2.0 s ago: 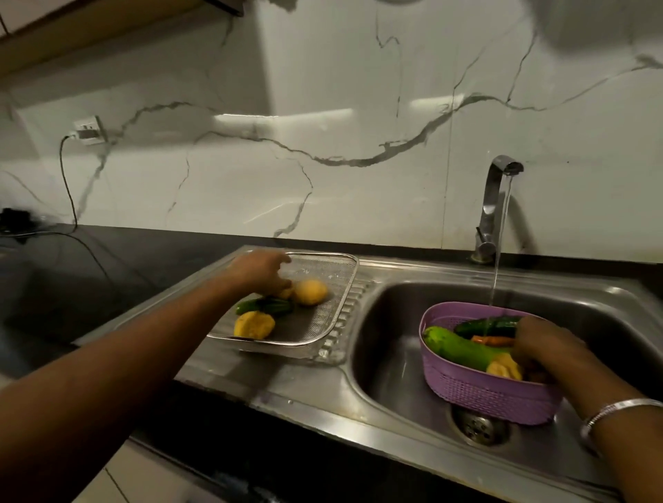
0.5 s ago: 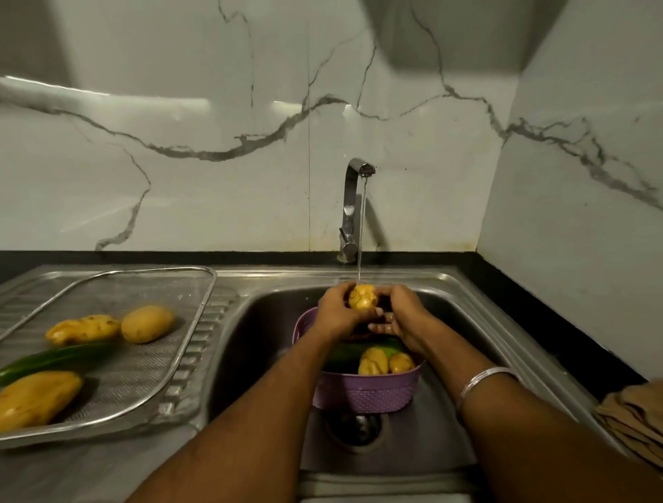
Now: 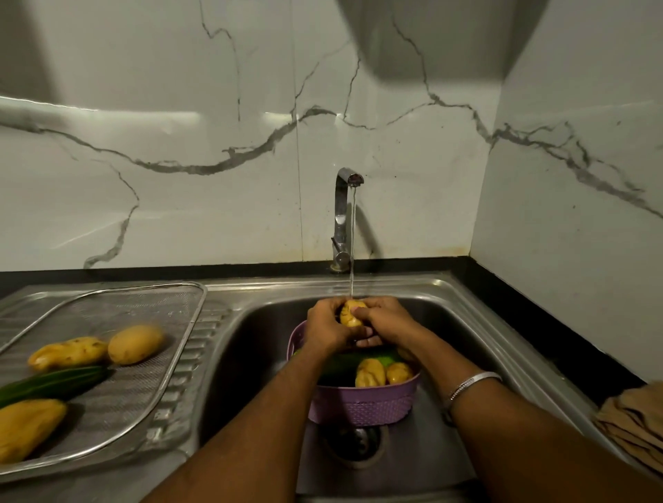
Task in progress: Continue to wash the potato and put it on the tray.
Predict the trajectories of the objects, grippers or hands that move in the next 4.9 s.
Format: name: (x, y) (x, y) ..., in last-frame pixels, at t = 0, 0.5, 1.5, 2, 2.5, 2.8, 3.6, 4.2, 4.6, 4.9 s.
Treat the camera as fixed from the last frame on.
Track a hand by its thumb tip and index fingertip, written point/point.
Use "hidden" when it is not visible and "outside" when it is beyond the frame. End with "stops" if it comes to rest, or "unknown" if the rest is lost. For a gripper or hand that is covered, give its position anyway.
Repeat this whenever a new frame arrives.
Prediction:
left hand: (369, 332)/(359, 308) (366, 327)/(348, 296) (368, 332)/(357, 308) (347, 293)/(360, 299) (346, 289)/(355, 298) (358, 302)/(366, 300) (354, 295)/(356, 300) (358, 298)/(360, 297) (351, 299)/(360, 292) (347, 287)/(353, 295)
right hand: (353, 308)/(347, 310) (358, 304)/(351, 302) (361, 303)/(353, 304) (367, 297)/(361, 299) (359, 297)/(350, 299) (369, 295)/(360, 297) (361, 296)/(352, 299) (367, 297)/(359, 300) (370, 293)/(361, 297) (365, 291)/(356, 297)

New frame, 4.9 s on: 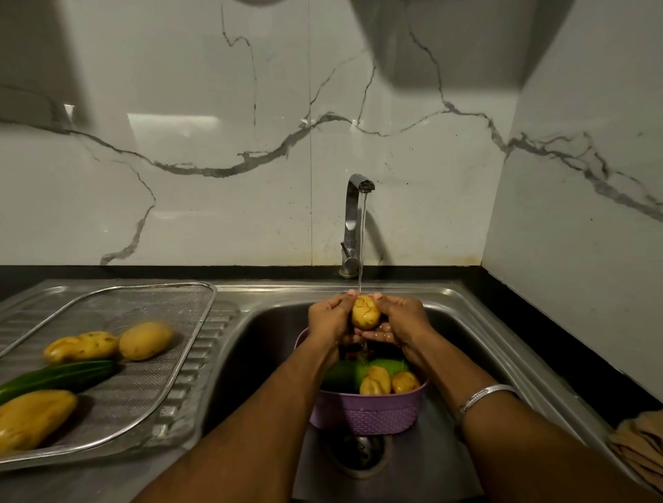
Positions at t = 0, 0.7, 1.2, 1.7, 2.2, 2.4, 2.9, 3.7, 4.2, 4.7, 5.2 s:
left hand: (354, 293)/(361, 301) (360, 303)/(367, 306) (351, 289)/(351, 306) (356, 295)/(359, 309) (355, 285)/(353, 297) (351, 288)/(354, 304) (350, 289)/(352, 306) (375, 306)/(376, 316) (374, 312)/(376, 307) (359, 297)/(355, 303) (358, 295)/(360, 296)
right hand: (372, 298)/(364, 303) (370, 305)/(363, 308) (359, 295)/(350, 302) (373, 291)/(365, 317) (378, 294)/(359, 320) (378, 289)/(364, 314) (371, 292)/(362, 314) (386, 300)/(376, 320) (392, 297)/(376, 320) (372, 296)/(360, 320) (371, 291)/(360, 310)

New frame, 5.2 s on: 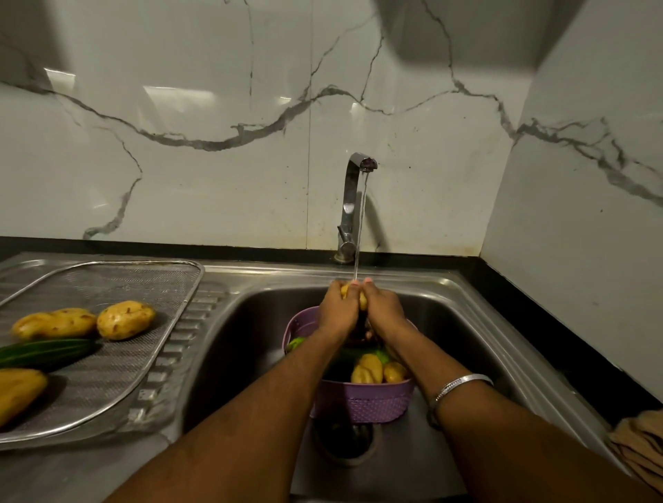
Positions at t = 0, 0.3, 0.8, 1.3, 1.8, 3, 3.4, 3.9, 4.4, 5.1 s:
small round yellow potato: (354, 296) (360, 292) (364, 291) (367, 296) (369, 301) (359, 308) (358, 308) (356, 301) (357, 302) (364, 290)
left hand: (354, 281)/(357, 282) (363, 289)/(356, 272) (362, 285)/(363, 279) (348, 290)/(360, 294) (355, 291)/(372, 295) (346, 285)/(354, 289) (343, 287)/(351, 291) (339, 287)/(349, 287) (342, 287)/(351, 289) (361, 286)/(356, 277)
right hand: (368, 278)/(356, 297) (374, 279)/(363, 302) (373, 277)/(362, 300) (376, 280)/(360, 301) (367, 287)/(370, 279) (352, 288)/(352, 293) (350, 289)/(352, 297) (353, 288)/(355, 285) (360, 288)/(356, 289) (374, 276)/(365, 277)

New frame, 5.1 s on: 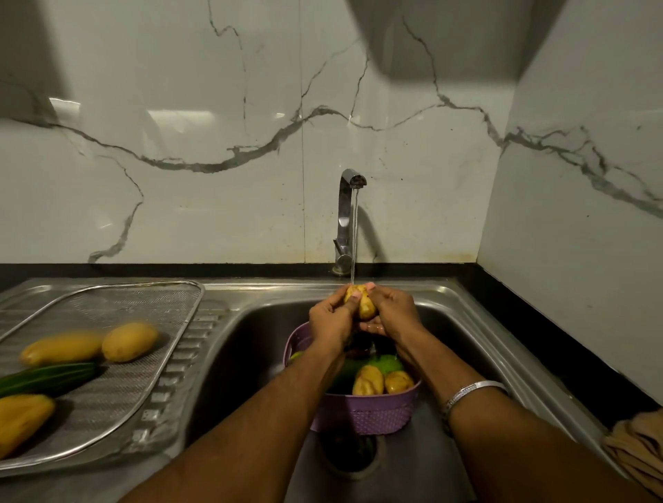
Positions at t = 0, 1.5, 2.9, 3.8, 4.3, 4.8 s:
small round yellow potato: (360, 302) (359, 307) (368, 305) (371, 331) (350, 361) (112, 279)
left hand: (357, 298)/(352, 288) (357, 306)/(358, 300) (373, 301)/(378, 290) (382, 338)/(371, 318) (356, 375)/(354, 342) (118, 303)/(113, 261)
right hand: (369, 287)/(361, 289) (362, 307)/(359, 299) (386, 281)/(374, 293) (381, 315)/(379, 330) (358, 361)/(368, 365) (360, 371)/(365, 377)

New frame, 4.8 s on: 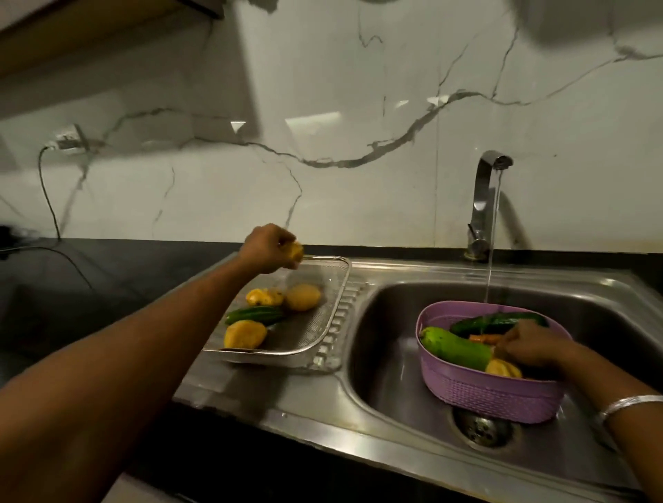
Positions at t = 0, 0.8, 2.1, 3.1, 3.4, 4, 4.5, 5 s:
small round yellow potato: (292, 252) (282, 278) stops
knobbly yellow potato: (503, 370) (503, 370) (488, 313) (491, 312) (495, 314) (485, 304) (491, 307) (492, 303)
left hand: (297, 269)/(291, 239) (312, 251)/(309, 246) (502, 334)/(489, 293) (513, 338)/(496, 301) (520, 338)/(505, 308) (507, 326)/(496, 305) (508, 317)/(495, 302) (501, 313)/(499, 308)
right hand: (495, 355)/(501, 361) (494, 354)/(497, 359) (491, 292)/(497, 289) (488, 291)/(486, 292) (493, 287)/(495, 294) (486, 293)/(485, 286) (494, 292)/(495, 290) (496, 295)/(493, 287)

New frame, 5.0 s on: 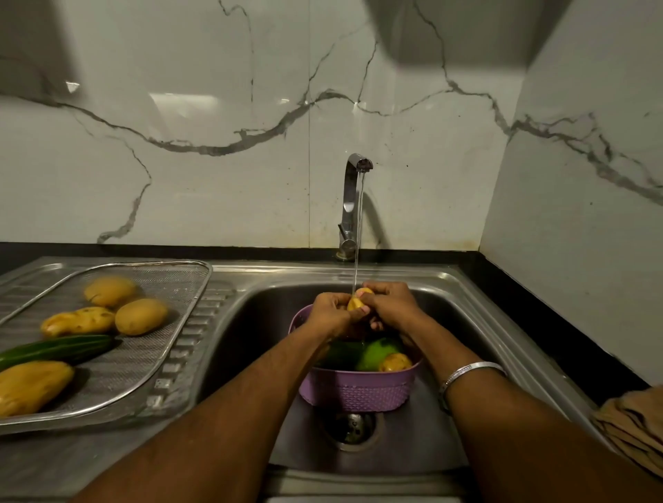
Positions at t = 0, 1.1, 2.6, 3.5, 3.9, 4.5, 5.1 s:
left hand: (366, 311)/(365, 306) (356, 311)/(359, 313) (357, 318)/(357, 298) (347, 288)/(356, 292) (359, 300)/(365, 299) (360, 287)/(360, 296) (367, 288)/(361, 299)
right hand: (362, 293)/(360, 286) (356, 297)/(352, 292) (353, 289)/(356, 296) (351, 327)/(349, 324) (352, 333)/(354, 327) (348, 331)/(350, 326) (344, 332)/(348, 310)

